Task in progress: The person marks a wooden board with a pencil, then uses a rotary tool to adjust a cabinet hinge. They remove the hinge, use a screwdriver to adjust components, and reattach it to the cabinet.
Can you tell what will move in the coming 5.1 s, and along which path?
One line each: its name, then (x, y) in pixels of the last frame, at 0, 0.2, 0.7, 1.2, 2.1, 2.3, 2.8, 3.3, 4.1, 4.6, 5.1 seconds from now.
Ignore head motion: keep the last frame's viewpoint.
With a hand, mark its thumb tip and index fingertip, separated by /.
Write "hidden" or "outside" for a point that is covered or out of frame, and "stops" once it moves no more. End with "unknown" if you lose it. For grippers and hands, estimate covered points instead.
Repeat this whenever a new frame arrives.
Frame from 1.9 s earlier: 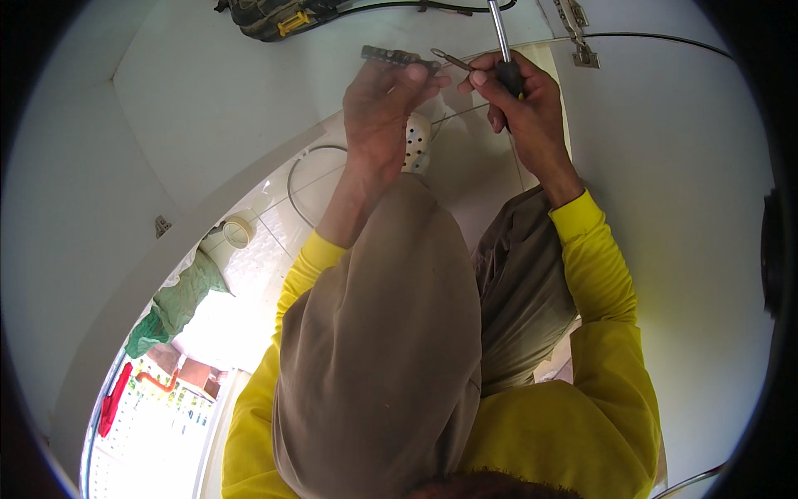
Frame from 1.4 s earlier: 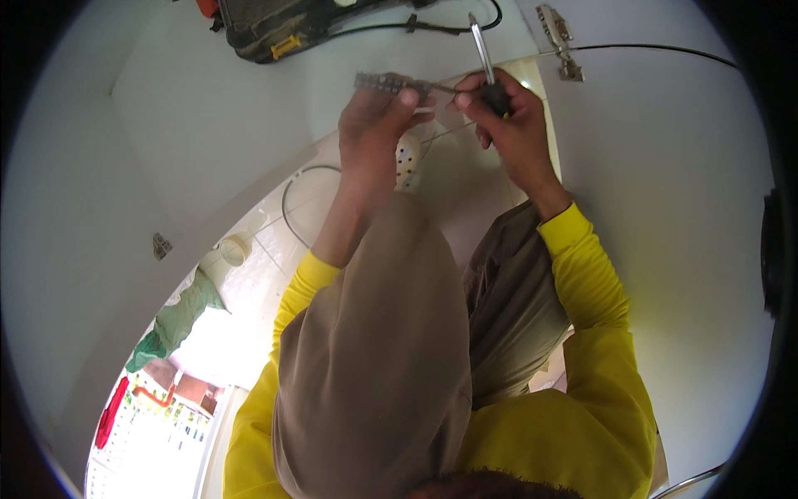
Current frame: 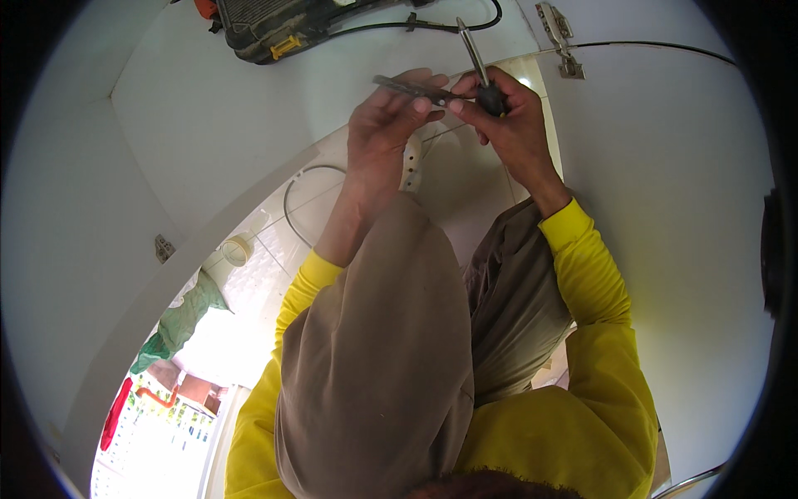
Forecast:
black screwdriver bit holder strip: (409, 89) (410, 88) (404, 87) (393, 88) (315, 81) (328, 86) (404, 106) (403, 104) (412, 109) stops
black and yellow screwdriver: (486, 89) (486, 88) (478, 87) (478, 85) (461, 110) (466, 102) (471, 92) (493, 84) (480, 94) (472, 101) (467, 106)
thin dark metal bit: (459, 96) (459, 96) hidden hidden (358, 52) (370, 61) (414, 71) (454, 83) (444, 102) (434, 111) (431, 114)
left hand: (424, 99)/(426, 73) (427, 101)/(427, 78) (424, 99)/(423, 78) (405, 93)/(409, 76) (350, 60)/(361, 45) (356, 67)/(373, 50) (432, 96)/(445, 91) (371, 80)/(427, 78) (373, 76)/(401, 90) (366, 75)/(399, 91) (377, 73)/(405, 90)
right hand: (448, 102)/(457, 92) (449, 103)/(458, 92) (446, 105)/(453, 94) (456, 98)/(456, 93) (442, 126)/(448, 115) (446, 115)/(450, 109) (444, 105)/(444, 80) (464, 88)/(460, 74) (449, 107)/(454, 98) (442, 117)/(448, 104) (437, 122)/(445, 108)

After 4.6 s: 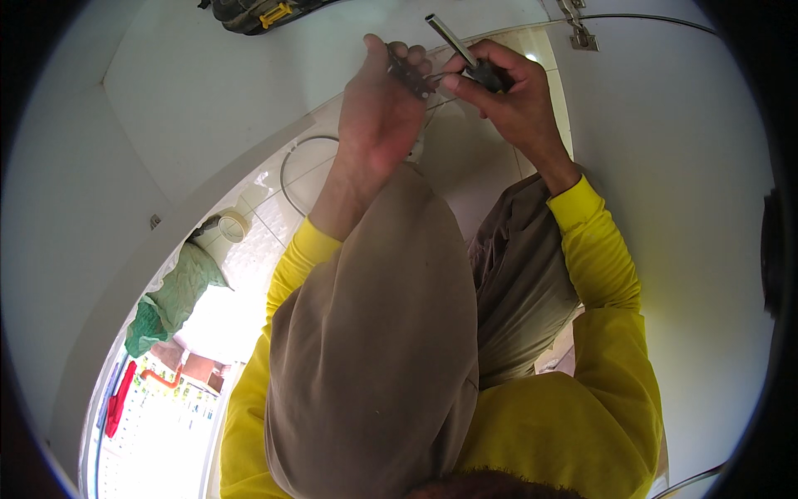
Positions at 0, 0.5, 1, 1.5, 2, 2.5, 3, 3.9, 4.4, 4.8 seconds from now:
black screwdriver bit holder strip: (408, 75) (412, 76) (417, 79) (417, 76) (414, 88) (387, 84) (380, 77) (383, 75) (373, 74) (330, 38)
black and yellow screwdriver: (478, 66) (472, 72) (472, 73) (464, 80) (440, 98) (465, 59) (446, 72) (449, 71) (477, 41) (456, 27)
black Stanley tool case with yellow latches: (269, 9) (269, 9) (269, 9) (269, 9) (269, 9) (269, 9) (269, 9) (269, 9) (269, 9) outside
left hand: (363, 40)/(398, 55) (374, 37)/(405, 53) (377, 37)/(407, 54) (381, 38)/(415, 52) (397, 62)/(408, 71) (338, 54)/(376, 58) (331, 52)/(371, 49) (349, 46)/(383, 44) (345, 50)/(370, 46) (326, 9)/outside
right hand: (445, 82)/(451, 69) (440, 87)/(448, 73) (438, 85)/(454, 81) (435, 88)/(452, 84) (428, 102)/(445, 98) (428, 72)/(432, 66) (415, 93)/(423, 82) (416, 91)/(422, 77) (455, 42)/(459, 23) (440, 26)/(433, 1)

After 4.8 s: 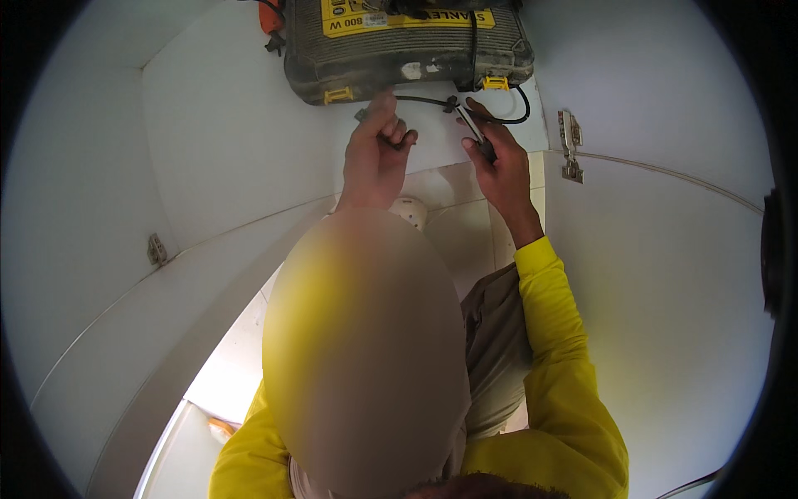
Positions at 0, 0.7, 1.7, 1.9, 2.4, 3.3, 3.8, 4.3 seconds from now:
black screwdriver bit holder strip: (379, 125) hidden (310, 56) (323, 54) (347, 143) (391, 193) (410, 191) (408, 195)
black and yellow screwdriver: (481, 142) (482, 84) (427, 55) (479, 104) (516, 165) (514, 191) (511, 200) (495, 195)
silver bit extension: hidden hidden hidden hidden (461, 155) (458, 180) (456, 184) (442, 191)
black Stanley tool case with yellow latches: (405, 47) (420, 5) (420, 12) (422, 14) (398, 74) stops
left hand: (387, 99)/(395, 87) (352, 5)/outside (303, 17)/outside (322, 18)/outside (354, 115)/(365, 99) (435, 188)/(433, 184) (390, 158)/(425, 165) (381, 153)/(422, 168)
right hand: (468, 139)/(469, 115) (491, 98)/(479, 52) (436, 59)/(422, 42) (472, 106)/(459, 92) (472, 164)/(467, 153) (466, 191)/(465, 177) (466, 191)/(465, 177) (457, 187)/(452, 177)

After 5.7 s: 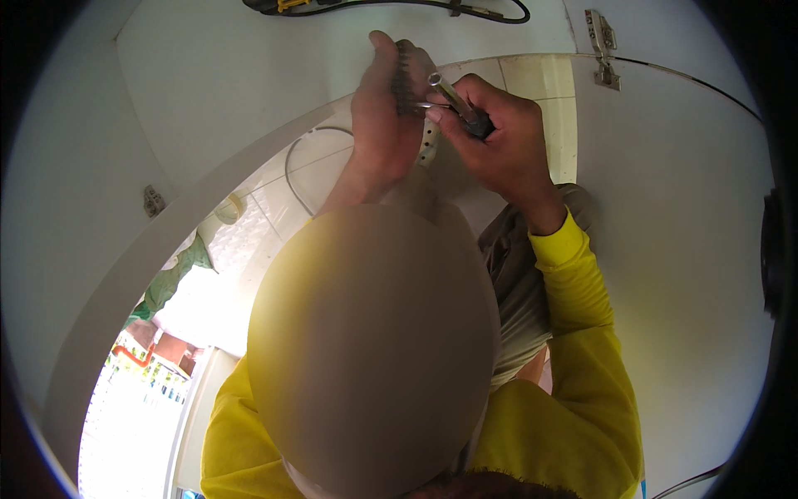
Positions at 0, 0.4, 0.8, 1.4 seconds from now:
black screwdriver bit holder strip: (403, 81) (405, 75) (385, 93) (393, 84)
black and yellow screwdriver: (470, 116) (478, 102) (484, 67) hidden
silver bit extension: (429, 106) (428, 99) (407, 98) (418, 78)
black Stanley tool case with yellow latches: (305, 4) (305, 4) (305, 4) outside
left hand: (369, 33)/(408, 75) (376, 38)/(418, 59) (369, 59)/(402, 62) (382, 62)/(404, 54)
right hand: (437, 112)/(450, 105) (434, 106)/(444, 90) (465, 56)/(457, 28) unknown

